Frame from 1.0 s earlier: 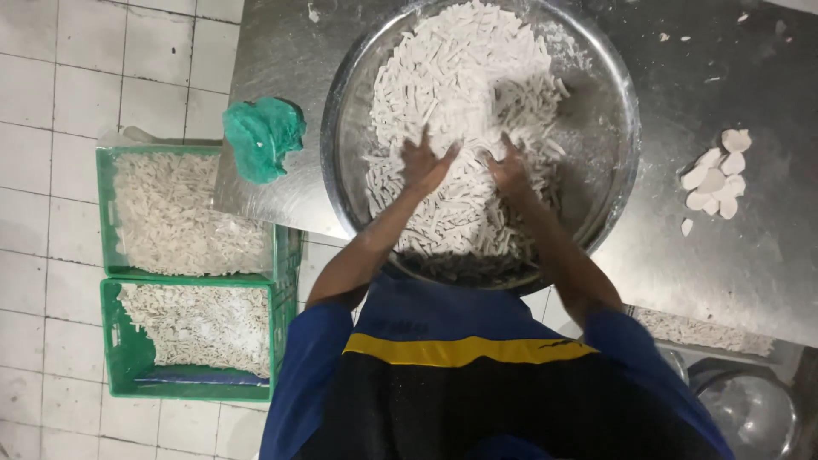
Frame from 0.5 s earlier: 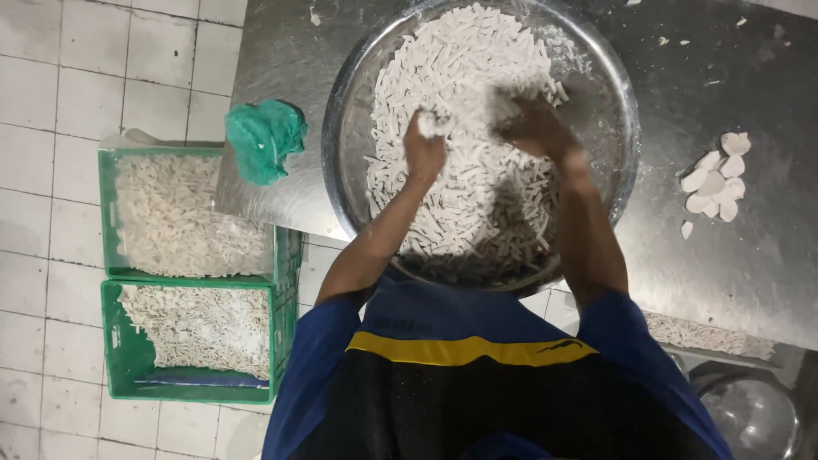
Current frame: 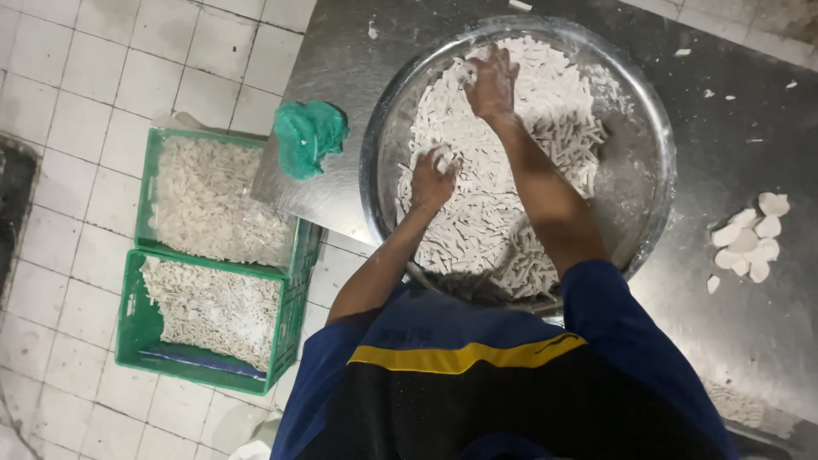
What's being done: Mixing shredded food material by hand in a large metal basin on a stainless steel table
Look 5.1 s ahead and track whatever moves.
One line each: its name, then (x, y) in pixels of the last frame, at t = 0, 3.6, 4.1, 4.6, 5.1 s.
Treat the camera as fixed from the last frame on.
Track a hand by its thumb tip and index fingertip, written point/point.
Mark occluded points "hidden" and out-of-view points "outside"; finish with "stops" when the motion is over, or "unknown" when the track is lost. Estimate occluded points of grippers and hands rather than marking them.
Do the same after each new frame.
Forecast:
pile of white floured food strips: (498, 166) (503, 168) (505, 159) (509, 153) (507, 151)
left hand: (456, 158)/(444, 144) (468, 140)/(452, 149) (502, 138)/(495, 111) (526, 89)/(494, 69) (463, 161)/(432, 138)
right hand: (465, 83)/(467, 61) (568, 205)/(584, 163) (537, 139)/(536, 114) (557, 98)/(561, 91) (580, 164)/(587, 165)

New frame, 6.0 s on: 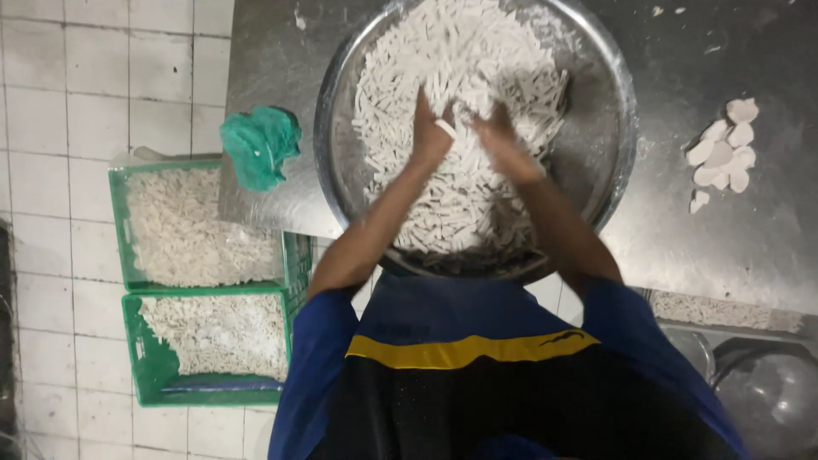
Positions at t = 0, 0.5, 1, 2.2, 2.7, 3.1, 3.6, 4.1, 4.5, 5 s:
pile of white floured food strips: (460, 125) (460, 138) (461, 136) (452, 130) (448, 132) (449, 132) (452, 139) (455, 135) (456, 133) (459, 143)
left hand: (454, 106)/(424, 83) (408, 114)/(391, 84) (451, 144)/(426, 152) (411, 106)/(398, 88) (427, 126)/(435, 117) (449, 140)/(420, 128) (411, 148)/(389, 145) (415, 126)/(400, 125) (444, 117)/(417, 107) (413, 108)/(373, 86)
right hand: (472, 118)/(498, 93) (534, 81)/(545, 73) (509, 189)/(496, 159) (451, 159)/(459, 127) (494, 147)/(475, 114) (480, 141)/(480, 119) (538, 164)/(527, 136) (500, 148)/(500, 135) (471, 124)/(479, 90) (527, 69)/(539, 49)

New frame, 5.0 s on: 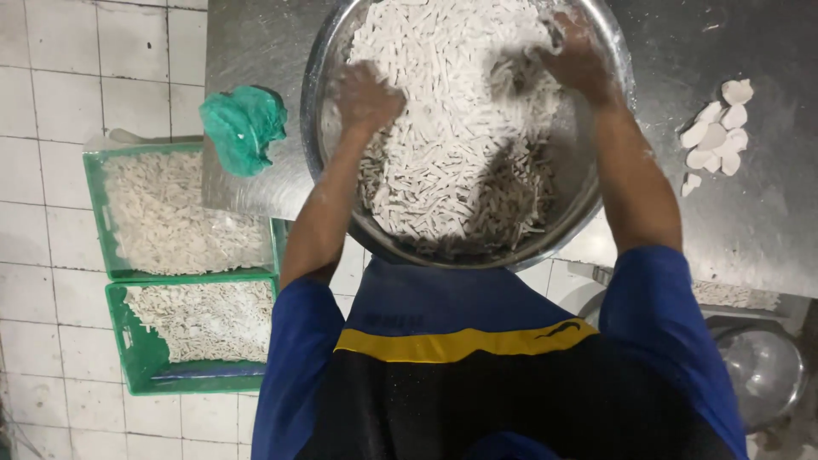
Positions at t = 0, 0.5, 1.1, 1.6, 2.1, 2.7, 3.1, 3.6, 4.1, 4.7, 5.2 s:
pile of white floured food strips: (456, 123) (452, 121) (451, 115) (454, 108) (452, 106) (451, 104) (452, 100) (445, 103) (449, 100) (455, 99) (454, 95)
left hand: (407, 85)/(365, 60) (365, 77)/(372, 96) (396, 116)/(398, 127) (432, 55)/(412, 32) (451, 15)/outside (405, 86)/(398, 104) (385, 71)/(361, 63) (362, 81)/(344, 70) (366, 52)/(348, 43) (400, 40)/(404, 23) (393, 73)/(381, 63)
right hand: (529, 42)/(542, 20) (544, 22)/(519, 25) (505, 149)/(508, 121) (521, 49)/(502, 46) (476, 25)/(494, 0) (478, 116)/(486, 92) (501, 51)/(504, 53) (501, 6)/outside (493, 8)/(490, 5) (511, 13)/(498, 35) (479, 61)/(488, 36)

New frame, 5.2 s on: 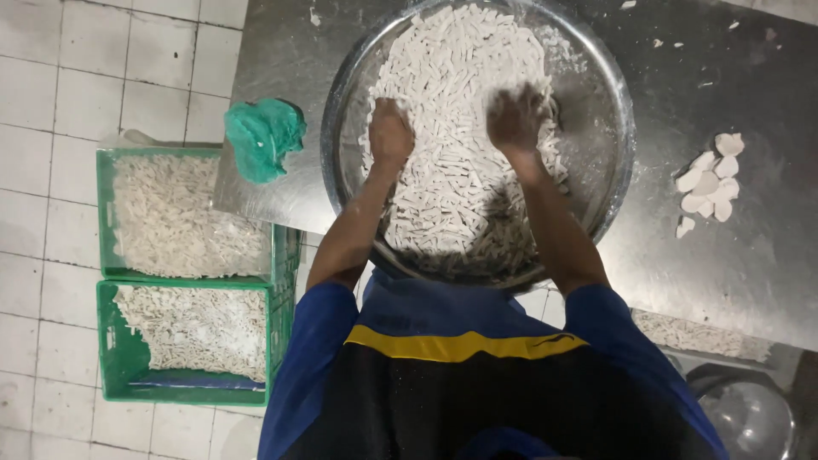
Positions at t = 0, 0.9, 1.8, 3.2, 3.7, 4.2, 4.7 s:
left hand: (407, 113)/(397, 103) (414, 64)/(417, 56) (414, 122)/(399, 119) (451, 139)/(453, 121) (426, 119)/(427, 93) (454, 58)/(438, 17) (418, 98)/(417, 79)
right hand: (488, 109)/(497, 88) (510, 66)/(527, 39) (517, 147)/(519, 122) (468, 132)/(469, 123) (487, 102)/(489, 91) (465, 143)/(471, 132) (534, 107)/(535, 112)

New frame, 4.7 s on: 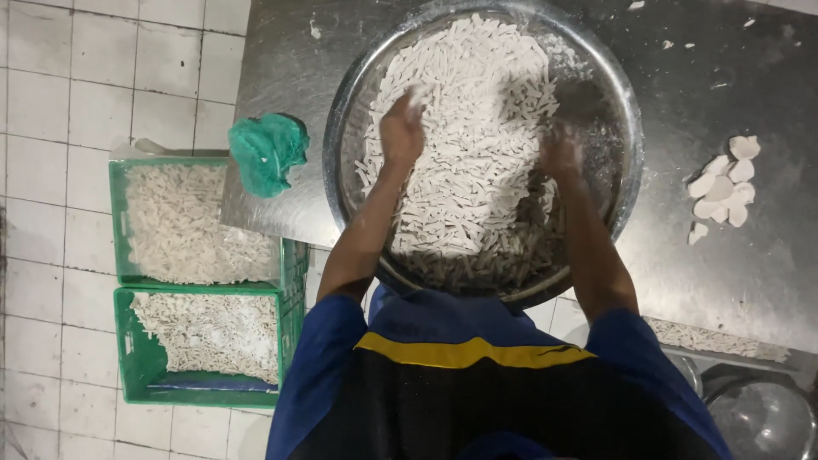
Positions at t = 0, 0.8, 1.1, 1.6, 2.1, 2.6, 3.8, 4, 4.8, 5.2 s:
left hand: (420, 114)/(419, 94) (420, 157)/(383, 147) (422, 144)/(404, 157) (425, 95)/(402, 106) (384, 108)/(360, 95) (453, 163)/(418, 156) (408, 173)/(386, 165) (425, 170)/(400, 171) (441, 141)/(452, 135) (458, 178)/(472, 142)
right hand: (540, 116)/(541, 120) (519, 164)/(515, 153) (515, 144)/(522, 140) (513, 158)/(520, 112) (552, 88)/(559, 95) (495, 159)/(501, 151) (541, 96)/(552, 69) (544, 193)/(522, 166) (515, 148)/(533, 126) (506, 158)/(525, 123)

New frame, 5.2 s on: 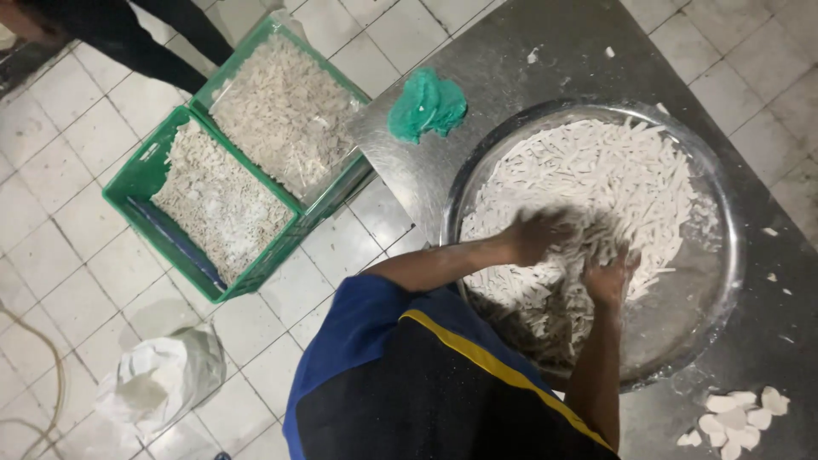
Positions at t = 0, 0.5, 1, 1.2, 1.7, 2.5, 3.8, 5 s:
pile of white floured food strips: (573, 230) (568, 226) (560, 222) (580, 226) (572, 221) (558, 215) (565, 215) (559, 225)
left hand: (547, 241)/(582, 223) (375, 119)/(372, 112) (381, 118)/(381, 105) (537, 160)/(538, 145) (570, 189)/(576, 178) (555, 173)/(521, 150) (600, 207)/(581, 196) (512, 188)/(512, 160)
right hand: (586, 254)/(619, 240) (586, 273)/(618, 252) (588, 278)/(599, 272) (600, 225)/(619, 214) (578, 219)/(609, 208) (621, 207)/(618, 207) (630, 227)/(640, 242) (616, 266)/(627, 270)

